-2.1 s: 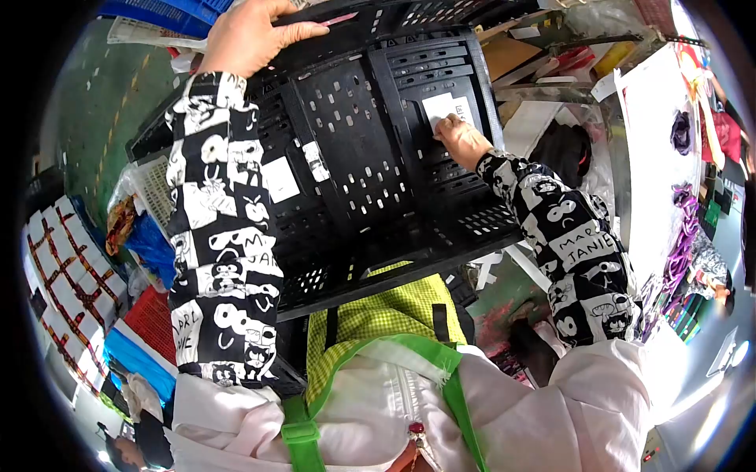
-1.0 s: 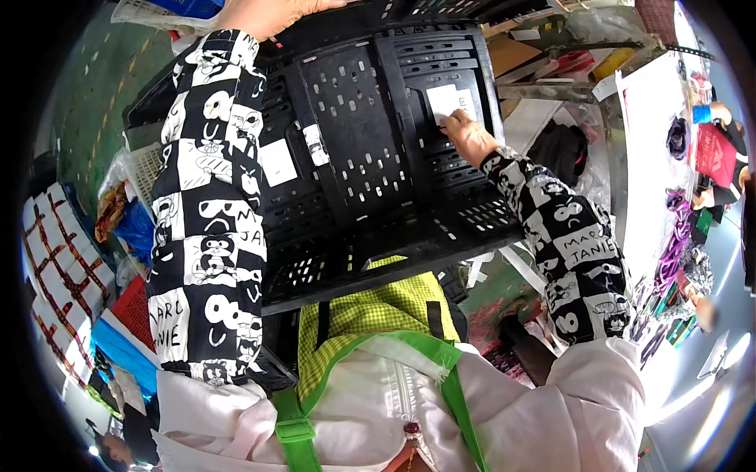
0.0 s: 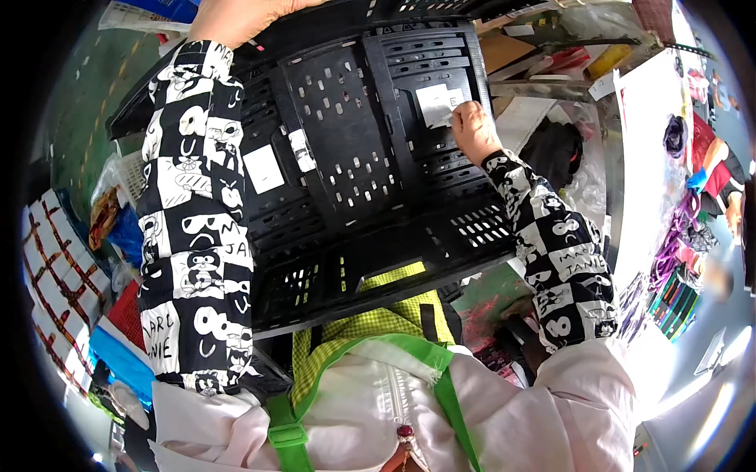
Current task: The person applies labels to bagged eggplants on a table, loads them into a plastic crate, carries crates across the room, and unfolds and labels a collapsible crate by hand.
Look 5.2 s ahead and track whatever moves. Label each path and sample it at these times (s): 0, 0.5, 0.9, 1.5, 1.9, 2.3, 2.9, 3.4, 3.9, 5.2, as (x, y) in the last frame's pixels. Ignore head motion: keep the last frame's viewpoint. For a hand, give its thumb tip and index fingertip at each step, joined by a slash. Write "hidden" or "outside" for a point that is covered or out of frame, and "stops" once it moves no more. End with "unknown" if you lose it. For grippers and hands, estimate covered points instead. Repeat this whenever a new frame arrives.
black collapsible plastic crate: (340, 139) (343, 134) (345, 132) (346, 134) (347, 137) (349, 137) (346, 137) (346, 136) (382, 140) (419, 158)
left hand: outside outside outside outside outside outside outside outside (454, 129)/(461, 126) (446, 125)/(452, 126)
right hand: (456, 117)/(460, 111) (453, 118)/(469, 108) (444, 117)/(457, 118) (459, 133)/(449, 118) (465, 99)/(459, 95) (457, 124)/(462, 122) (455, 141)/(454, 131) (471, 109)/(478, 107) (483, 104)/(492, 102) (483, 102)/(485, 104)

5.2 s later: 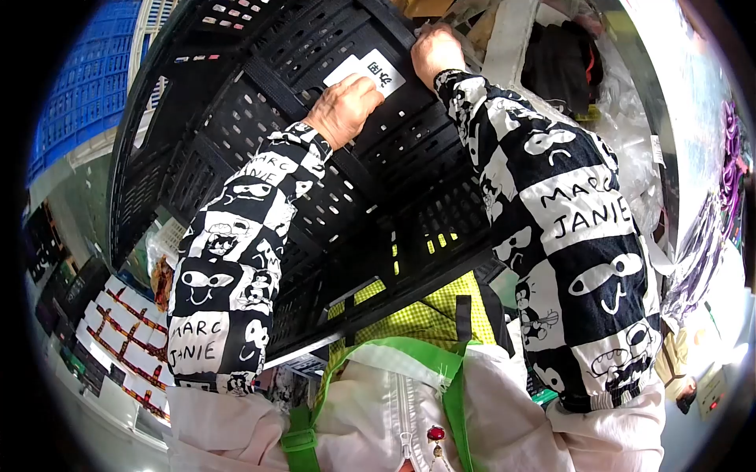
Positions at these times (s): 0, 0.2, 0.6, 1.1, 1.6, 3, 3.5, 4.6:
left hand: (372, 101)/(378, 99) (373, 99)/(379, 98) (373, 98)/(379, 98) (374, 100)/(375, 97) (373, 101)/(379, 99) (373, 105)/(378, 103) (374, 92)/(383, 86) (399, 79)/(391, 72)

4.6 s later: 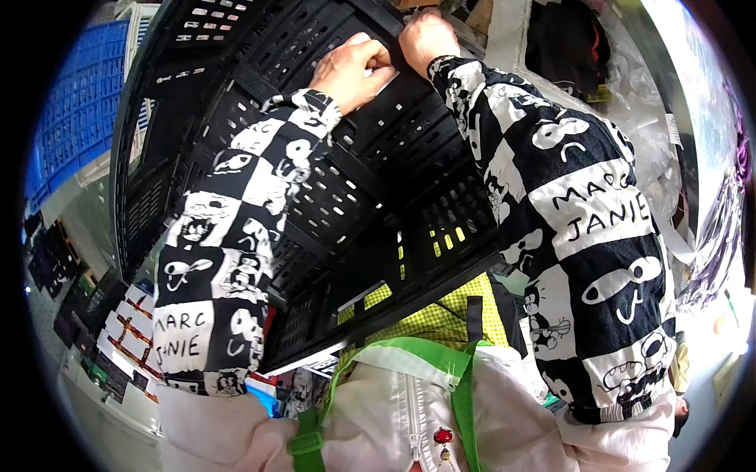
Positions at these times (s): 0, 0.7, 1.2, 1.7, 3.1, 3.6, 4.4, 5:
black collapsible plastic crate: (325, 165) (306, 163) (298, 155) (297, 152) (277, 161) stops
left hand: (391, 72)/(383, 65) (395, 71)/(375, 65) (387, 73)/(382, 66) (389, 76)/(381, 65) (314, 90)/(303, 78) (318, 92)/(306, 85) (363, 99)/(343, 98) (344, 90)/(334, 93)

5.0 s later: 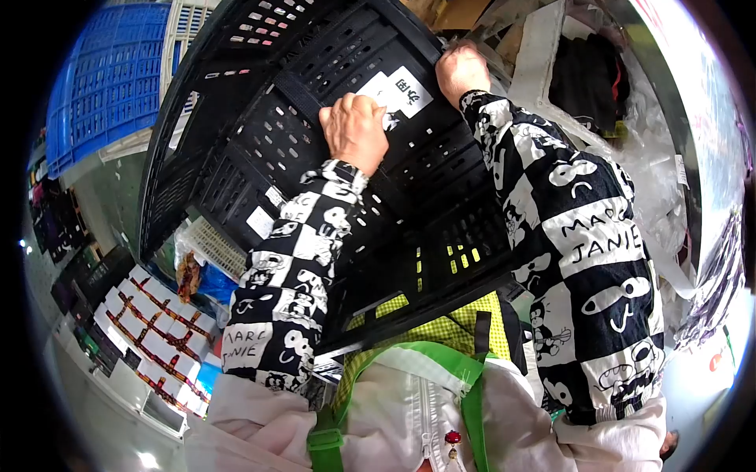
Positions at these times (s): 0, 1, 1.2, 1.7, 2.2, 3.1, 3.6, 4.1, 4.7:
black collapsible plastic crate: (313, 169) (346, 189) (342, 172) (351, 165) (353, 166) (350, 168) stops
left hand: (385, 108)/(375, 111) (271, 228)/(268, 230) (259, 233)/(255, 228) (277, 238)/(272, 233) (280, 237)/(276, 235) (285, 236)/(282, 234) stops
right hand: (449, 64)/(453, 62) (461, 74)/(465, 72) (466, 63)/(472, 61) (474, 49)/(480, 47) (477, 51)/(483, 48) (476, 55)/(481, 49) (478, 51)/(482, 51) (475, 52)/(482, 51) (472, 48)/(480, 50)

